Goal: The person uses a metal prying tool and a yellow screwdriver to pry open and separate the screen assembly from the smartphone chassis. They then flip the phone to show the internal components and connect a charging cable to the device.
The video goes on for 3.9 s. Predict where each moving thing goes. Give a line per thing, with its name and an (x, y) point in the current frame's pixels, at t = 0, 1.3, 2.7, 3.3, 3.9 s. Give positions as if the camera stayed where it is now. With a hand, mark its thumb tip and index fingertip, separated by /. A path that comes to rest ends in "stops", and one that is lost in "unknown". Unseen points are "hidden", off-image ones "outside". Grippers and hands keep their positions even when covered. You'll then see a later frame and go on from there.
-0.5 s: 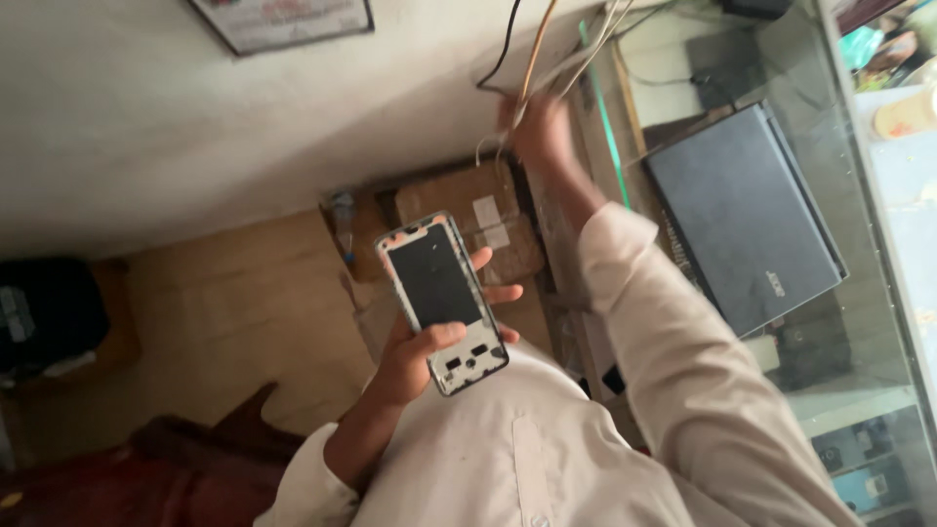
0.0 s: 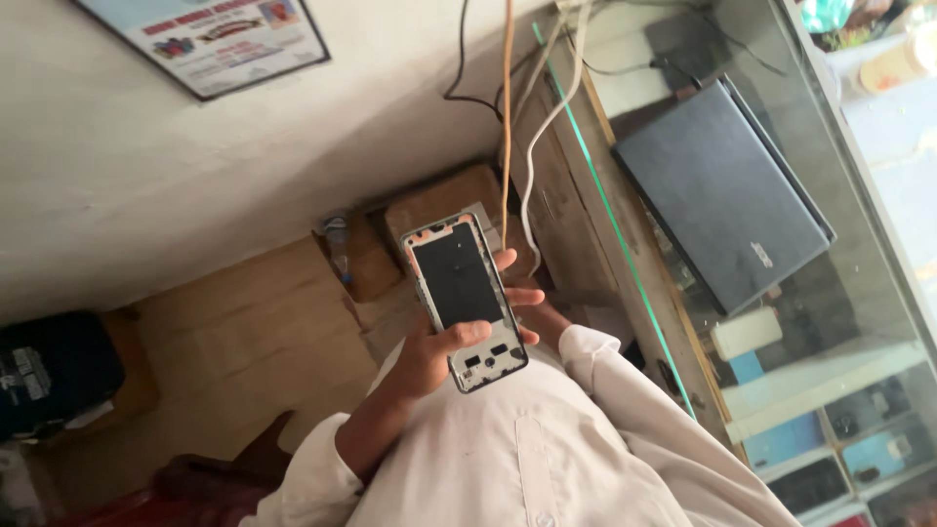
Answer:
disassembled smartphone: (464, 302) (659, 327) (713, 353) (704, 346) (718, 354)
orange charging cable: (507, 161) (595, 238) (639, 287) (634, 282) (634, 314)
left hand: (482, 328)/(497, 252) (675, 323)/(698, 310) (750, 387)/(737, 321) (741, 392)/(742, 339) (754, 405)/(761, 365)
right hand: (484, 295)/(484, 289) (774, 454)/(762, 441) (783, 455)/(758, 447) (760, 443)/(732, 444) (753, 441)/(734, 430)

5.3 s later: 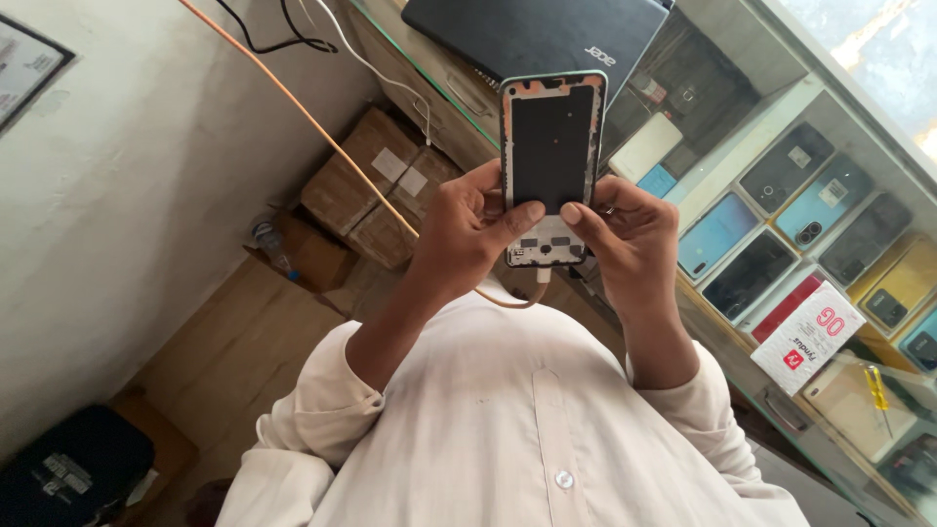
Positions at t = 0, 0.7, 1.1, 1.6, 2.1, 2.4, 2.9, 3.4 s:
disassembled smartphone: (550, 170) (545, 177) (569, 168) (505, 179) (502, 179) (504, 189) (532, 217) (523, 214)
orange charging cable: (366, 181) (382, 182) (392, 178) (380, 161) (381, 172) (374, 170) (376, 184) (368, 185)
left hand: (541, 208)/(544, 176) (534, 190)/(540, 181) (543, 190)/(547, 191) (504, 173)/(507, 210) (488, 194)/(498, 229) (502, 199)/(497, 246) (529, 228)/(517, 268) (520, 223)/(510, 264)
right hand: (565, 206)/(572, 210) (564, 213)/(566, 213) (575, 211)/(579, 209) (716, 391)/(710, 322) outside/(792, 505) (609, 217)/(626, 145) (568, 204)/(554, 185) (560, 200)/(539, 197)

